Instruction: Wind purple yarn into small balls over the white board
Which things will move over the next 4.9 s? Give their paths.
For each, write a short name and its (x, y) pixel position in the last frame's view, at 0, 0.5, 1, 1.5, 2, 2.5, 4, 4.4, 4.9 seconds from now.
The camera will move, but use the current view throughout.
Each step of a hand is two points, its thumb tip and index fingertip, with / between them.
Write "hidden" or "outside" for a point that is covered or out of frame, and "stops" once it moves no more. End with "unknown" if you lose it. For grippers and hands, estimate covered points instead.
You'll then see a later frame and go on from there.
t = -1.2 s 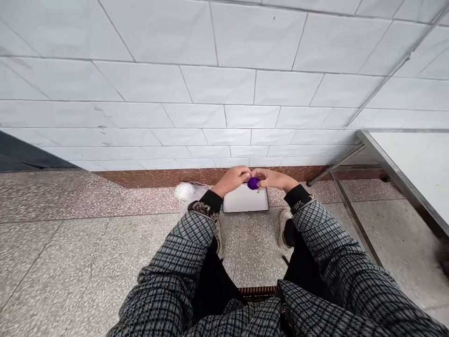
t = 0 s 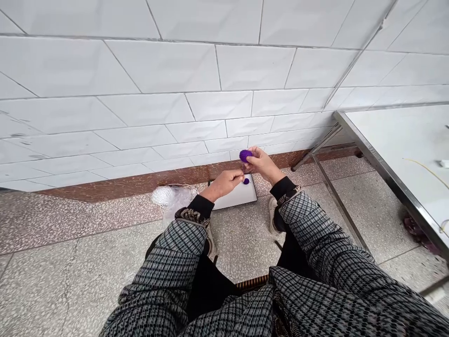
purple yarn ball: (246, 155) (247, 154) (239, 178) (248, 150) (243, 158) (241, 165) (238, 163) (237, 163) (242, 161)
left hand: (242, 176)/(239, 182) (237, 174)/(233, 179) (235, 173)/(232, 179) (242, 179)/(239, 185) (236, 175)/(236, 180) (235, 172)/(236, 177) (234, 166)/(232, 171) (235, 168)/(233, 171) (237, 184)/(236, 189)
right hand: (245, 160)/(248, 153) (248, 159)/(248, 151) (241, 180)/(238, 172) (246, 154)/(251, 149) (245, 165)/(244, 156) (244, 171)/(242, 161) (237, 164)/(237, 162) (236, 164)/(236, 159) (239, 164)/(239, 155)

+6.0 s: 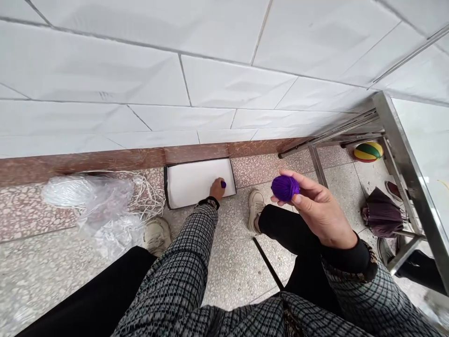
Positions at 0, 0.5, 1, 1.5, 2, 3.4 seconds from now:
purple yarn ball: (284, 188) (274, 191) (267, 192) (248, 181) (236, 195) (244, 179)
purple yarn ball: (223, 184) (197, 188) (201, 183) (194, 175) (178, 224) (206, 210)
left hand: (222, 190)/(224, 183) (198, 192)/(194, 188) (208, 184)/(203, 179) (194, 181)/(191, 147) (184, 207)/(187, 156) (211, 204)/(216, 183)
right hand: (286, 198)/(282, 174) (277, 198)/(269, 176) (271, 199)/(262, 179) (247, 181)/(244, 170) (237, 195)/(229, 182) (235, 182)/(225, 181)

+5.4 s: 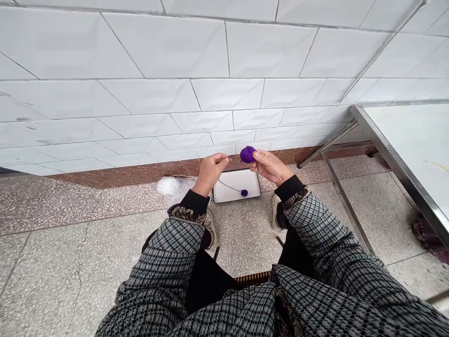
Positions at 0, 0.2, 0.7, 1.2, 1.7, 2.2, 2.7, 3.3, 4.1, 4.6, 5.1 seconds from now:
purple yarn ball: (248, 154) (241, 162) (240, 162) (244, 154) (238, 178) (247, 167) (252, 151) (250, 155) (250, 158) (252, 151) (250, 153)
left hand: (230, 159)/(231, 161) (234, 163)/(234, 167) (233, 166)/(231, 171) (234, 167)/(235, 171) (233, 166)/(235, 169) (241, 176)/(241, 180) (243, 176)/(244, 182) (243, 178)/(243, 183) (244, 181)/(244, 186) (243, 180)/(243, 185) (238, 173)/(237, 178)
right hand: (251, 152)/(245, 155) (240, 162)/(237, 162) (238, 161)/(238, 162) (244, 152)/(243, 153) (239, 181)/(235, 174) (244, 173)/(244, 166) (250, 154)/(253, 150) (248, 156)/(252, 153) (248, 161)/(254, 156) (253, 152)/(255, 149) (252, 155)/(252, 150)

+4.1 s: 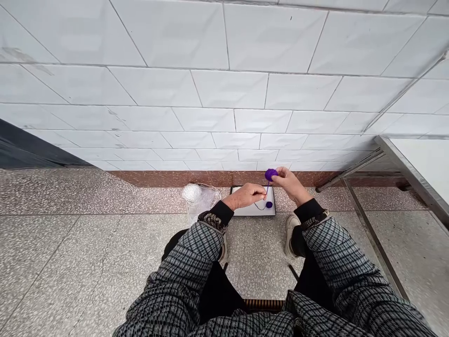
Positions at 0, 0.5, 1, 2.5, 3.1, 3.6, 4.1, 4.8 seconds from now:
purple yarn ball: (271, 175) (275, 169) (273, 170) (265, 185) (270, 174) (268, 192) (279, 174) (276, 174)
left hand: (264, 197)/(263, 202) (263, 195)/(262, 200) (258, 188)/(257, 192) (256, 180)/(258, 185) (263, 191)/(264, 196) (266, 181)/(265, 185) (273, 194)/(272, 199) (270, 194)/(269, 199)
right hand: (269, 178)/(274, 174) (275, 170)/(277, 167) (275, 173)/(274, 168) (266, 189)/(263, 181) (269, 178)/(274, 172) (270, 196)/(267, 189) (277, 178)/(280, 166) (274, 178)/(277, 169)

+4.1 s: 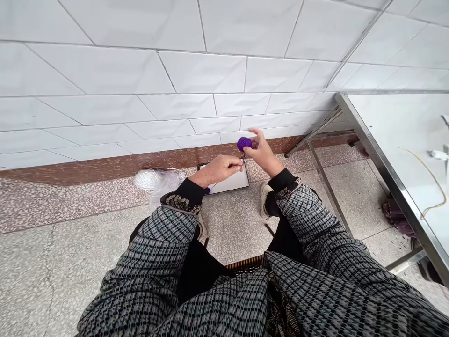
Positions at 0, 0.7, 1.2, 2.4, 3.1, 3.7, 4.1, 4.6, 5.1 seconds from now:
purple yarn ball: (244, 144) (241, 144) (236, 151) (233, 167) (238, 159) (244, 144) (232, 167) (240, 150) (241, 141)
left hand: (239, 167)/(240, 172) (236, 168)/(236, 173) (227, 154)/(227, 160) (223, 154)/(223, 160) (229, 163)/(230, 168) (234, 169)/(234, 174) (223, 156)/(224, 160) (233, 168)/(234, 173) (228, 160)/(227, 165)
right hand: (242, 149)/(244, 136) (239, 150)/(241, 139) (236, 152)/(237, 145) (236, 170)/(229, 161) (237, 164)/(234, 155) (242, 147)/(246, 140) (235, 173)/(228, 164) (237, 155)/(242, 146) (241, 148)/(240, 138)

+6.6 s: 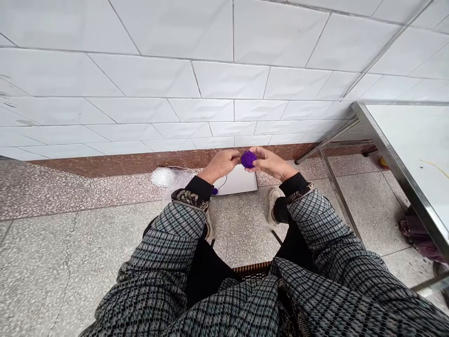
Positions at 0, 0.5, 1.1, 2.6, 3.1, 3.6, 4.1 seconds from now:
left hand: (240, 159)/(241, 164) (242, 162)/(243, 167) (246, 168)/(247, 173) (240, 159)/(243, 164) (243, 164)/(244, 169) (244, 165)/(245, 169) (239, 158)/(242, 162)
right hand: (249, 165)/(249, 156) (249, 171)/(245, 163) (249, 154)/(257, 147) (248, 155)/(251, 147) (246, 167)/(251, 159) (249, 157)/(254, 149) (244, 168)/(247, 161)

